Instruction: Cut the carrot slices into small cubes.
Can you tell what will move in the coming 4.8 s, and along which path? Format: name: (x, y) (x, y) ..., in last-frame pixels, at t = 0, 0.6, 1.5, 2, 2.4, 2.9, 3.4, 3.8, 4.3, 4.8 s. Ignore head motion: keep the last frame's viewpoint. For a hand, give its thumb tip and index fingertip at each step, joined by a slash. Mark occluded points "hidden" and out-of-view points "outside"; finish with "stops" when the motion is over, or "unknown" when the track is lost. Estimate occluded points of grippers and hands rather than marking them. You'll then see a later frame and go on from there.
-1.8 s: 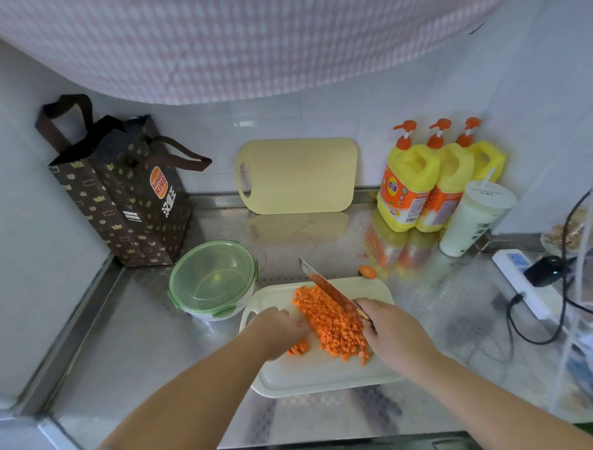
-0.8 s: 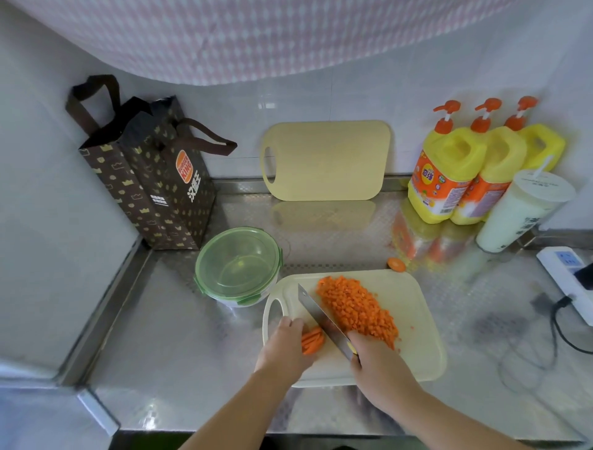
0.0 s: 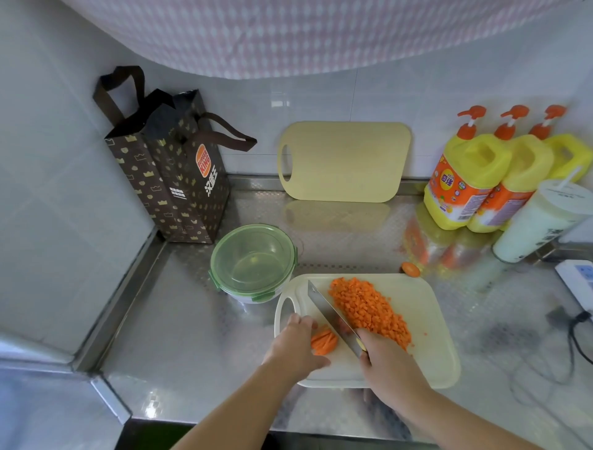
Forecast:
cleaver with black handle: (339, 324) (333, 318) (333, 312) (337, 319) (333, 319) (335, 316) (336, 323) (329, 323) (340, 312) (330, 326)
bunch of carrot strips: (322, 341) (324, 335) (325, 328) (325, 330) (325, 328) (325, 329) (323, 332) stops
left hand: (329, 358)/(315, 320) (323, 336)/(313, 321) (328, 328)/(315, 323) (334, 330)/(318, 322) (327, 324)/(317, 328) (327, 324)/(319, 328) (328, 328)/(322, 328) (327, 323)/(319, 330) (326, 329)/(321, 330) (322, 327)/(321, 326)
right hand: (360, 342)/(354, 349) (355, 337)/(344, 333) (354, 328)/(354, 331) (361, 331)/(348, 325) (372, 340)/(350, 324) (363, 336)/(348, 312) (370, 342)/(350, 320) (367, 349)/(345, 324) (361, 326)/(353, 306) (366, 347)/(346, 326)

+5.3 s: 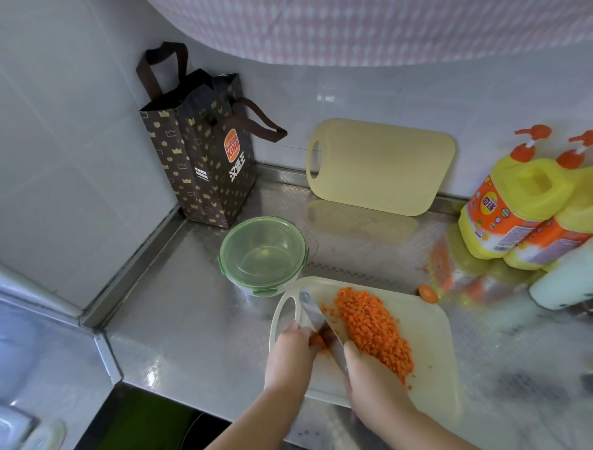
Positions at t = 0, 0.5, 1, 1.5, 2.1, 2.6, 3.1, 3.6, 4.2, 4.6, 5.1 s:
cleaver with black handle: (329, 336) (328, 338) (324, 339) (332, 339) (323, 340) (330, 336) (321, 340) (319, 340) (371, 332) (390, 324) (384, 353)
left hand: (316, 333)/(316, 334) (316, 337)/(317, 337) (314, 334)/(313, 340) (312, 340)/(313, 336) (313, 341)/(313, 342) (312, 343)/(313, 341) (309, 344)/(312, 341) (309, 341)/(313, 340) (328, 345)/(344, 312) (326, 345)/(342, 307) (325, 337)/(348, 342)
right hand: (353, 362)/(343, 347) (362, 365)/(346, 337) (360, 377)/(344, 345) (355, 360)/(347, 340) (359, 377)/(341, 342) (352, 357)/(346, 345) (355, 372)/(340, 343) (351, 375)/(338, 346) (387, 345)/(374, 333) (404, 339)/(403, 343) (447, 373)/(420, 363)

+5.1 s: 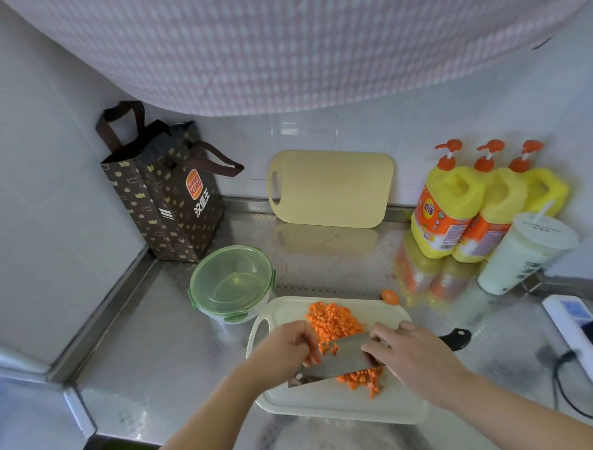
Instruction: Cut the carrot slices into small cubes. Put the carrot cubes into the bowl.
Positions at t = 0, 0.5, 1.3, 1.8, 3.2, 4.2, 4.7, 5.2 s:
cleaver with black handle: (350, 357) (357, 364) (356, 356) (353, 353) (413, 309) stops
cream cutting board: (337, 358) (337, 358) (337, 358) (337, 358) (341, 360) (297, 378) stops
clear plastic bowl: (234, 290) (234, 290) (234, 290) (234, 290) (234, 290) (234, 290) (242, 284) (265, 280)
round green lid: (232, 281) (232, 281) (232, 281) (232, 281) (232, 281) (232, 281) (241, 278) (264, 275)
left hand: (294, 350)/(314, 350) (311, 357)/(337, 351) (307, 345)/(333, 332) (298, 346)/(330, 324) (279, 329)/(282, 323) (197, 336)/(194, 326) (201, 284)/(208, 288) (226, 272)/(228, 278)
right hand: (408, 366)/(382, 361) (409, 365)/(388, 366) (407, 358)/(389, 358) (408, 359)/(389, 358) (403, 329)/(401, 310) (291, 296)/(298, 290) (270, 281)/(274, 288) (291, 283)/(299, 287)

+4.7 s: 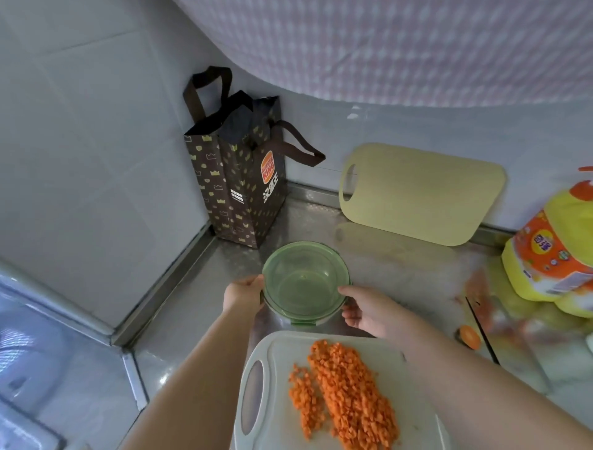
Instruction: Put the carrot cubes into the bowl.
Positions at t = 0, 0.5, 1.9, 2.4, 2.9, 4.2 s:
clear plastic bowl: (305, 287) (329, 287) (318, 283) (319, 295) (312, 297) (303, 291)
round green lid: (305, 280) (329, 281) (317, 275) (319, 291) (312, 290) (392, 272)
left hand: (261, 277)/(268, 283) (287, 269)/(288, 274) (282, 263)/(274, 265) (289, 259)/(285, 260) (282, 261)/(269, 258) (283, 288)/(286, 269)
right hand: (336, 290)/(340, 299) (359, 298)/(368, 305) (348, 280)/(359, 297) (339, 257)/(352, 275) (335, 253)/(357, 269) (384, 298)/(373, 287)

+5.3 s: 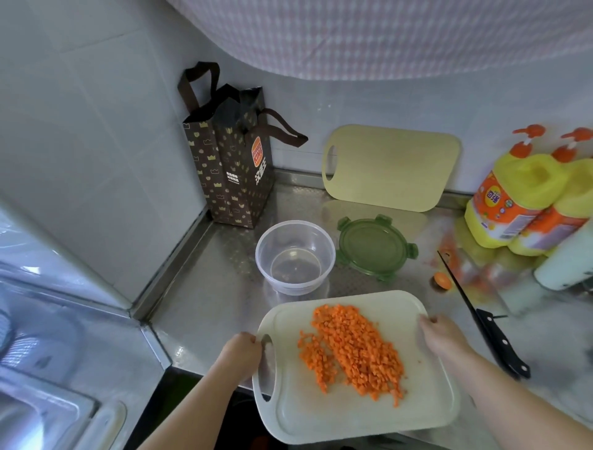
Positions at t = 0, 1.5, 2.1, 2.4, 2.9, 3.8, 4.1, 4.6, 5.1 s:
cream cutting board: (354, 365) (340, 246) (333, 237) (320, 224) (323, 231) (322, 232) (323, 232) (324, 230) (331, 234)
pile of diced carrot: (355, 350) (355, 350) (355, 350) (355, 350) (327, 233) (328, 240) (326, 240) (328, 238) (333, 247)
clear plastic bowl: (296, 258) (345, 304) (356, 287) stops
left hand: (258, 340)/(258, 349) (302, 303)/(308, 307) (277, 249)/(286, 243) (262, 234)/(270, 231) (263, 233)/(269, 232) (266, 234)/(272, 246) (264, 231)/(272, 243) (267, 234)/(273, 236) (273, 237)/(283, 238)
right hand: (422, 315)/(420, 334) (415, 219)/(406, 229) (416, 229)/(405, 239) (397, 242)/(388, 247) (342, 234)/(341, 209) (329, 211)/(326, 191) (335, 246)/(335, 230) (352, 289)/(347, 277) (324, 206)/(322, 193)

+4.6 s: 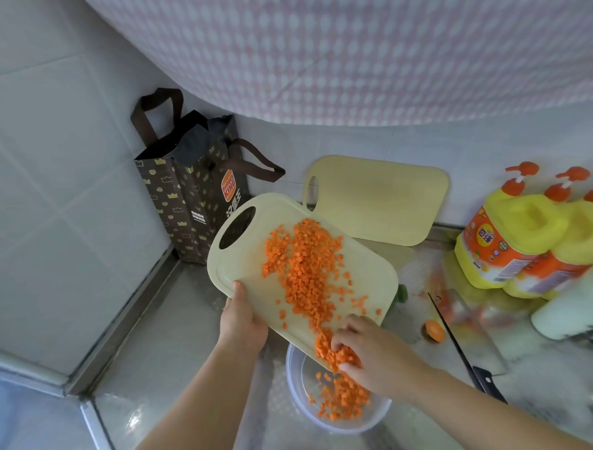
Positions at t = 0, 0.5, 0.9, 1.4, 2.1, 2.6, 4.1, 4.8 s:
pile of diced carrot: (309, 278) (315, 293) (308, 293) (306, 290) (314, 329) (332, 389) (341, 392) (341, 392)
left hand: (238, 281)/(247, 279) (245, 286)/(258, 283) (245, 290)/(256, 289) (247, 288)/(255, 287) (245, 288)/(260, 285) (249, 285)/(258, 284) (239, 287)/(251, 284) (239, 285)/(251, 282)
right hand: (333, 357)/(328, 341) (301, 256)/(300, 238) (315, 315)/(316, 299) (327, 364)/(323, 345) (287, 297)/(288, 287) (319, 370)/(322, 359) (332, 269)/(328, 263) (350, 310)/(349, 312)

